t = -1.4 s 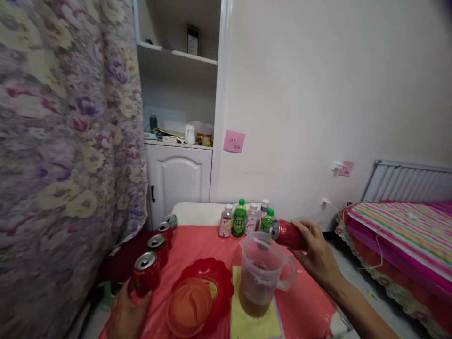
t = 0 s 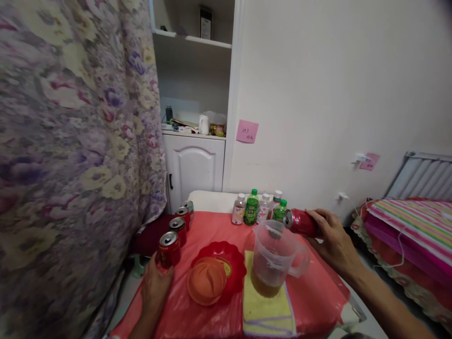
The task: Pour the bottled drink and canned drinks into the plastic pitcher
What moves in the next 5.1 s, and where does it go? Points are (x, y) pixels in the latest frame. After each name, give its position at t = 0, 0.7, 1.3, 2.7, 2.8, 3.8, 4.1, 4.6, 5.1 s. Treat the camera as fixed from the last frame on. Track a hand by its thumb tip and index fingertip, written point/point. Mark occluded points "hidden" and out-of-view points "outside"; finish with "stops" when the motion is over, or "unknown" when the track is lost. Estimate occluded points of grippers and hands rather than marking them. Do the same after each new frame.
red drink can: (302, 222) (300, 221) (297, 220) (301, 212) (301, 212) (300, 210) (300, 209) (297, 211) (296, 211)
right hand: (308, 232)/(307, 211) (306, 228)/(304, 209) (304, 227)/(301, 209) (310, 218)/(304, 199) (310, 218)/(304, 198) (309, 216)/(303, 197) (310, 215)/(303, 197) (309, 214)/(301, 198) (308, 215)/(300, 198)

